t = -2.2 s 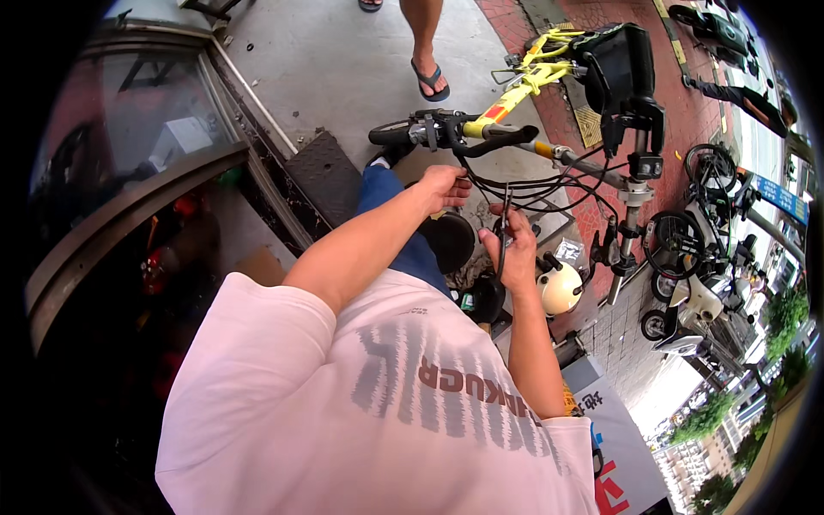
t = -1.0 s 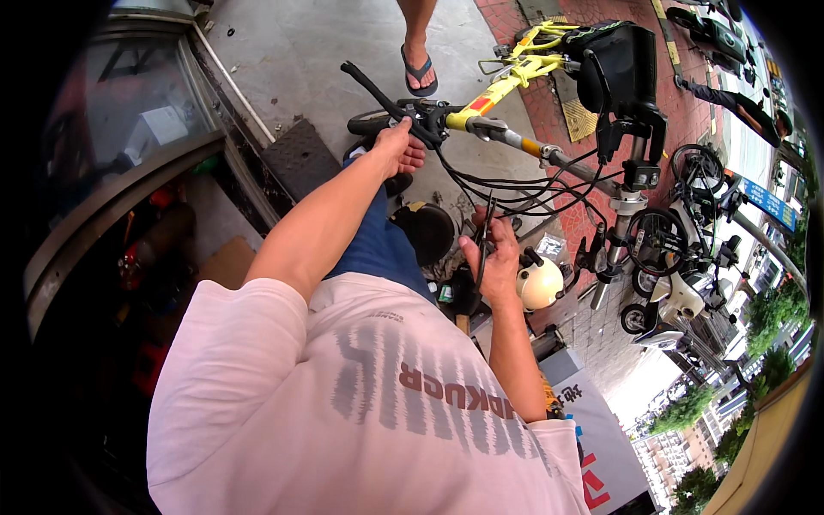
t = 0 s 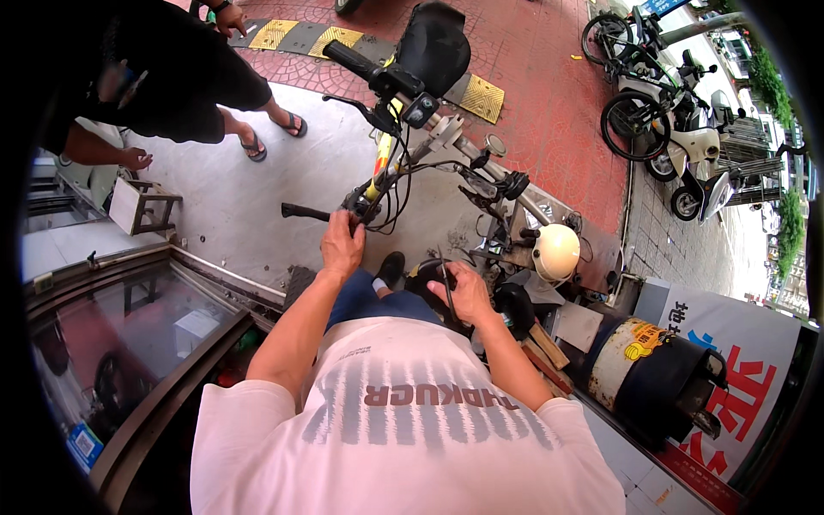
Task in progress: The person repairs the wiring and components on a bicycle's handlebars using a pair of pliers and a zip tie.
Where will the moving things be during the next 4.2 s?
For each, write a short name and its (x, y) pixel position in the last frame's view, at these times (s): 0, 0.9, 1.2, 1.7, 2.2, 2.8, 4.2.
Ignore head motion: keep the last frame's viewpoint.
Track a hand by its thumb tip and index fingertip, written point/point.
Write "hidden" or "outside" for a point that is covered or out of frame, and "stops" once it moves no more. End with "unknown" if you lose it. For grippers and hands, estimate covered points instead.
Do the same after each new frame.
black-handled scissors: (448, 283) (445, 110) (449, 117) (436, 71) (455, 85) (500, 176) (523, 177)
yellow folding bicycle: (384, 154) (380, 154) (369, 142) (376, 147) (382, 138) (381, 151) (385, 160)
black cable bundle with sleeve: (345, 220) (369, 233) (369, 233) (343, 195) (359, 187) (336, 173) (361, 185)
left hand: (362, 226)/(354, 219) (321, 181)/(321, 176) (301, 171)/(304, 173) (321, 148)/(329, 147) (349, 170)/(359, 176) (343, 157)/(345, 156) (393, 186)/(375, 196)
right hand: (434, 286)/(445, 269) (415, 103)/(439, 84) (424, 115)/(449, 102) (417, 71)/(447, 69) (429, 70)/(440, 67) (480, 154)/(488, 160) (506, 156)/(508, 160)

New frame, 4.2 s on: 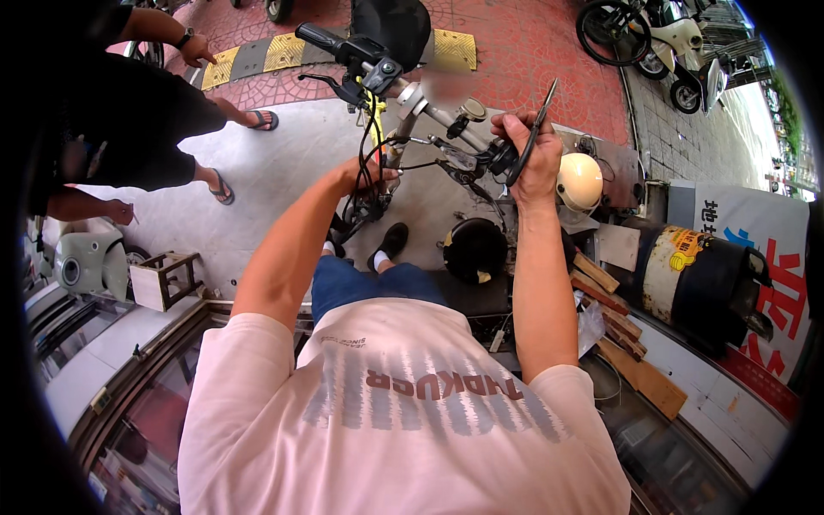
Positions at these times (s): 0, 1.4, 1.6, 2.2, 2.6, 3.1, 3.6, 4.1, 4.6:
black-handled scissors: (534, 133) (420, 291) (410, 263) (404, 228) (417, 237) stops
black cable bundle with sleeve: (367, 180) (363, 217) (365, 218) (367, 229) (360, 220) (368, 216) (368, 216) (368, 216) (356, 200)
left hand: (400, 171)/(386, 186) (362, 217)/(356, 197) (360, 206)/(360, 196) (316, 221)/(333, 199) (324, 213)/(327, 195) (342, 205)/(329, 197) (398, 206)/(391, 207) (402, 227)/(405, 220) (314, 172)/(307, 171)
right hand: (511, 116)/(513, 118) (410, 283)/(419, 265) (420, 270)/(422, 256) (405, 218)/(392, 209) (402, 233)/(388, 220) (410, 225)/(408, 212) (408, 202)/(403, 205) (411, 216)/(408, 209) (424, 209)/(419, 194)

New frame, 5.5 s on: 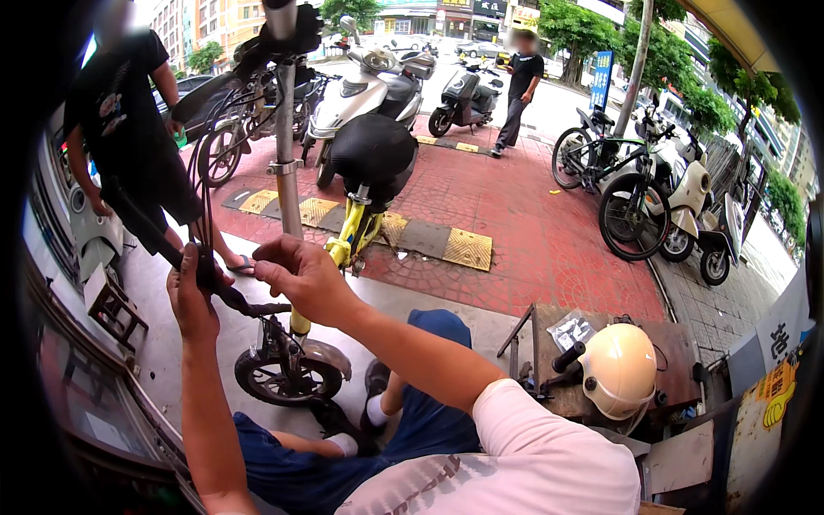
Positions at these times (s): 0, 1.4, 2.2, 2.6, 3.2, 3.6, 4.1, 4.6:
black cable bundle with sleeve: (203, 264) (189, 251) (203, 252) (199, 255) (196, 253) (200, 251) (208, 242) (204, 244)
left hand: (185, 245)/(204, 251) (223, 235)/(226, 242) (228, 238)/(241, 244) (226, 237)/(239, 244) (227, 232)/(232, 246) (236, 233)/(232, 241) (242, 239)/(240, 244) (238, 231)/(244, 239)
right hand: (257, 267)/(257, 262) (233, 229)/(239, 232) (249, 242)/(251, 244) (257, 236)/(246, 222) (251, 235)/(245, 229) (251, 238)/(248, 233) (250, 233)/(256, 226) (253, 231)/(255, 230)

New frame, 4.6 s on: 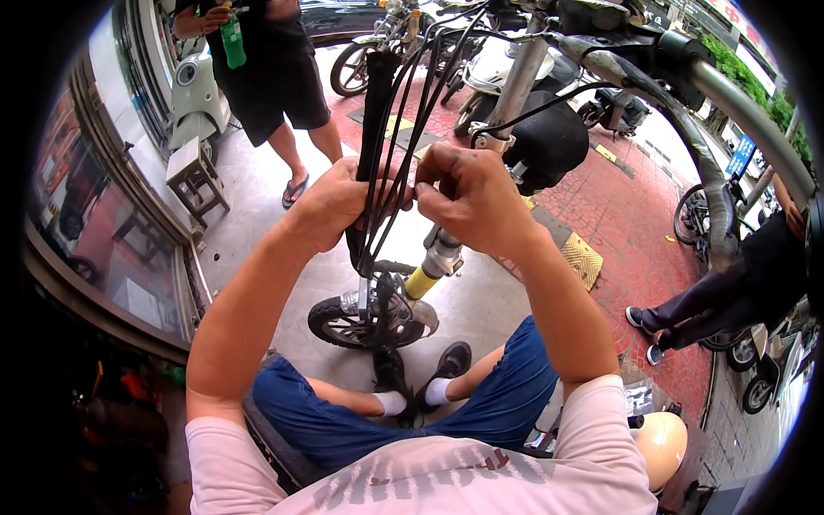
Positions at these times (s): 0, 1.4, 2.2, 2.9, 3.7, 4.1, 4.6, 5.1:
black cable bundle with sleeve: (373, 196) (363, 193) (375, 203) (400, 204) (378, 207) (432, 194) (372, 206) (389, 210)
thin black wire: (412, 188) (421, 200) (419, 205) (430, 202) (415, 187) (419, 195) (424, 207) (429, 211)
left hand: (406, 180)/(408, 190) (399, 190)/(399, 196) (409, 190)/(407, 202) (433, 201)/(421, 206) (418, 197)/(408, 204) (420, 223)/(431, 201) (404, 190)/(407, 199) (425, 193)/(422, 206)
right hand: (426, 189)/(428, 187) (442, 195)/(430, 174) (430, 212)/(430, 203) (449, 213)/(435, 208) (427, 185)/(428, 187) (420, 208)/(420, 207) (445, 214)/(430, 190) (456, 227)/(441, 205)

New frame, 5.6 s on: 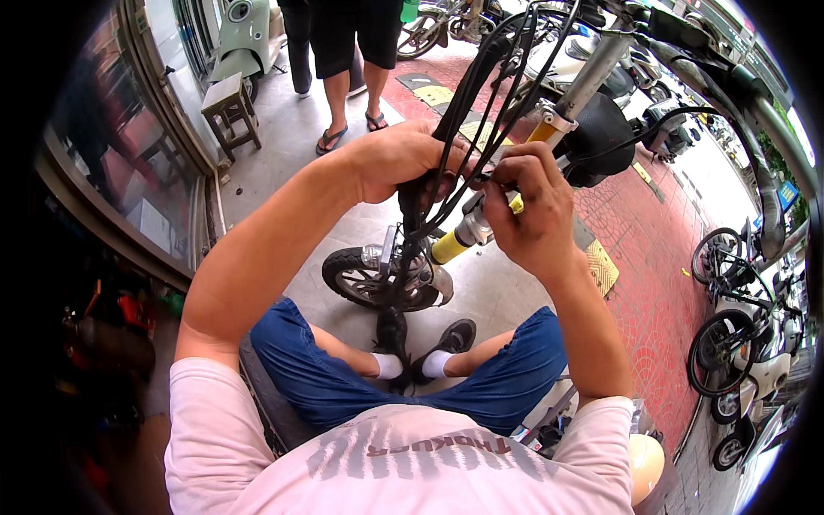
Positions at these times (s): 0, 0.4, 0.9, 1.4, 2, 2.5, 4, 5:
black cable bundle with sleeve: (438, 161) (460, 168) (459, 164) (454, 172) (451, 163) (441, 162) (473, 166) (476, 177)
thin black wire: (479, 178) (504, 178) (510, 179) (508, 180) (508, 177) (473, 176) (508, 179) (527, 166)
left hand: (475, 159)/(472, 169) (487, 183)/(481, 182) (482, 168)/(481, 167) (492, 167)/(484, 179) (480, 181)/(475, 163) (467, 163)/(470, 163) (494, 174)/(495, 175) (505, 190)/(510, 181)
right hand: (498, 182)/(503, 176) (517, 165)/(521, 168) (534, 166)/(520, 147) (527, 182)/(531, 174) (556, 163)/(547, 142) (492, 196)/(484, 179) (526, 173)/(516, 177) (534, 169)/(536, 168)

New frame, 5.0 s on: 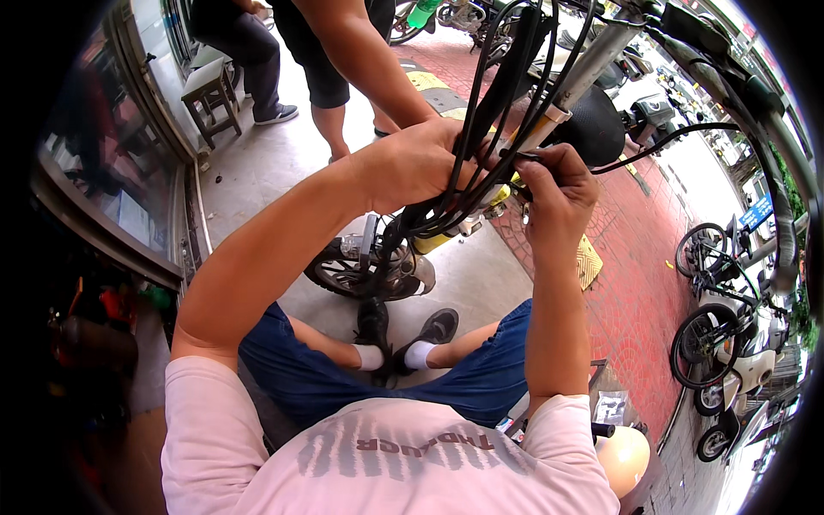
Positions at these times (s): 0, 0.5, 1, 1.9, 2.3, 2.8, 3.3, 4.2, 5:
black cable bundle with sleeve: (463, 167) (462, 163) (437, 158) (462, 163) (440, 160) (439, 162) (444, 169) (447, 174) (459, 163)
thin black wire: (518, 157) (499, 180) (479, 174) (499, 186) (489, 166) (481, 184) (516, 196) (515, 197) (515, 184)
left hand: (495, 182)/(499, 172) (477, 177)/(473, 173) (471, 163)/(478, 168) (487, 196)/(484, 178) (480, 164)/(476, 169) (472, 178)/(478, 178) (481, 193)/(475, 189) (487, 192)/(478, 194) (507, 191)/(495, 186)
right hand: (525, 160)/(527, 159) (508, 174)/(489, 167) (489, 191)/(487, 181) (509, 179)/(493, 177) (507, 187)/(494, 168) (494, 198)/(497, 183) (565, 193)/(556, 168) (538, 209)/(528, 199) (517, 191)/(512, 187)

